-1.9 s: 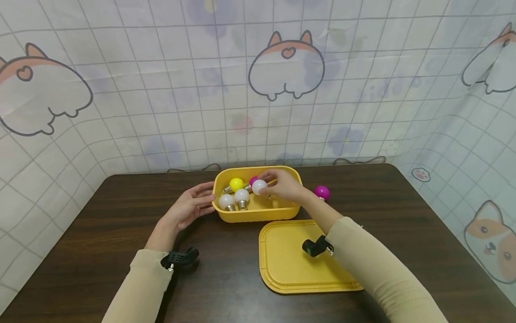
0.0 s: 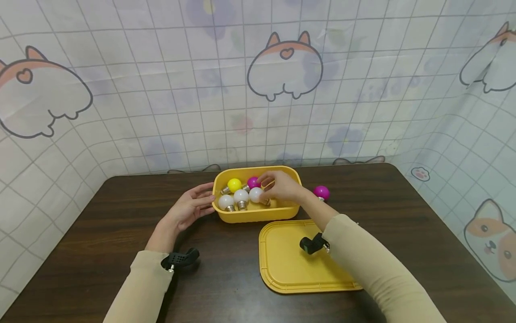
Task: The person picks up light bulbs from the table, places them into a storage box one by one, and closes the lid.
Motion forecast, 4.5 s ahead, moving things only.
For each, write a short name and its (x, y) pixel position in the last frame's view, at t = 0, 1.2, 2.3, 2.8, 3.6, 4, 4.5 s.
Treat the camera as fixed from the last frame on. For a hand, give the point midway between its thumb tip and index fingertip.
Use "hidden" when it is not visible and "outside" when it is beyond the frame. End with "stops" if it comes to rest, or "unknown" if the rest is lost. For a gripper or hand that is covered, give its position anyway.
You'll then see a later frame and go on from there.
right hand: (258, 190) (271, 182) (304, 174) (317, 176) (321, 185) (318, 188) (317, 191)

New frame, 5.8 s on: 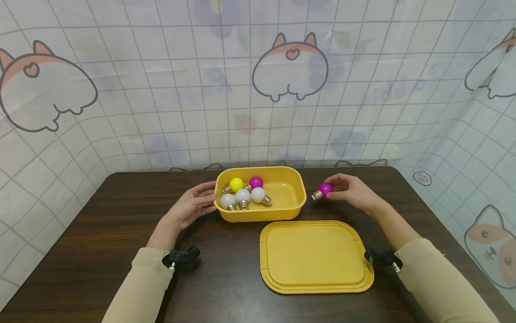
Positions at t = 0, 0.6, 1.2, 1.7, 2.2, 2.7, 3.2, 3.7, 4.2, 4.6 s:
magenta light bulb: (324, 190) (325, 184) (322, 179) (318, 178) (306, 176) (295, 178) (286, 181) (278, 185) (270, 191) (269, 194)
right hand: (322, 188) (323, 182) (320, 177) (317, 176) (305, 175) (295, 176) (285, 178) (278, 182) (272, 189) (270, 191)

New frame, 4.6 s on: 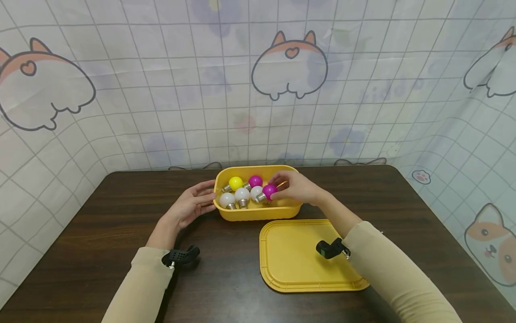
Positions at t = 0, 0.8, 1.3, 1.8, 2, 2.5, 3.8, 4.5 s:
magenta light bulb: (268, 193) (267, 196) (261, 204) stops
left hand: (217, 186) (217, 186) (216, 186) (216, 188) (215, 187) (211, 202) (241, 230) (246, 234)
right hand: (269, 190) (268, 194) (267, 193) (274, 187) (283, 184) (315, 183) (339, 212) (346, 222)

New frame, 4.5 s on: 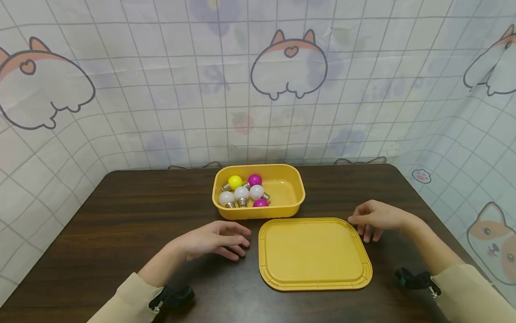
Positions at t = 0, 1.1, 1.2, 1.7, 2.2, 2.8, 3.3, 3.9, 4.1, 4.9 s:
yellow storage box lid: (314, 253) (314, 253) (314, 253) (315, 252) (315, 252) (316, 257) (315, 254) (313, 250) (314, 247) (310, 226)
left hand: (246, 233) (252, 236) (253, 236) (257, 235) (259, 237) (262, 239) (261, 240) (261, 238) (262, 236) (255, 215)
right hand: (347, 221) (349, 229) (348, 229) (349, 229) (349, 228) (346, 228) (344, 224) (347, 225) (348, 222) (346, 203)

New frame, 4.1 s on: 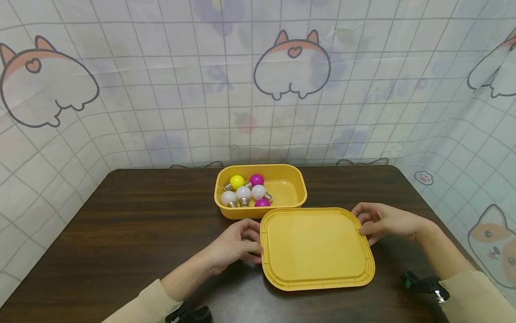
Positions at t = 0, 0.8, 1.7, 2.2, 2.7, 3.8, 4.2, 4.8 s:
yellow storage box lid: (316, 248) (312, 226) (300, 207) (294, 200) (286, 192) (281, 177) (280, 173) (278, 169)
left hand: (264, 236) (258, 215) (245, 196) (239, 189) (234, 183) (232, 175) stops
right hand: (351, 223) (348, 204) (340, 190) (336, 188) (327, 183) (326, 176) (327, 172) (325, 166)

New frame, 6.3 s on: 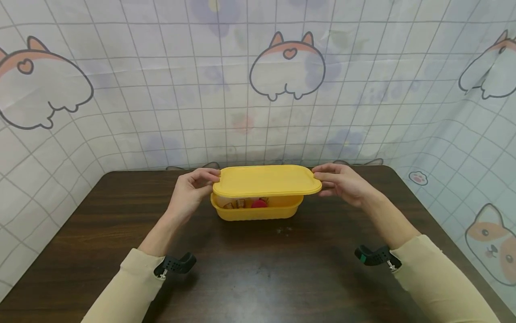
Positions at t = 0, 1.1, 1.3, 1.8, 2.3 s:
left hand: (220, 182) (214, 173) (214, 175) (215, 178) (215, 180)
right hand: (311, 173) (304, 176) (302, 176) (299, 179) (297, 180)

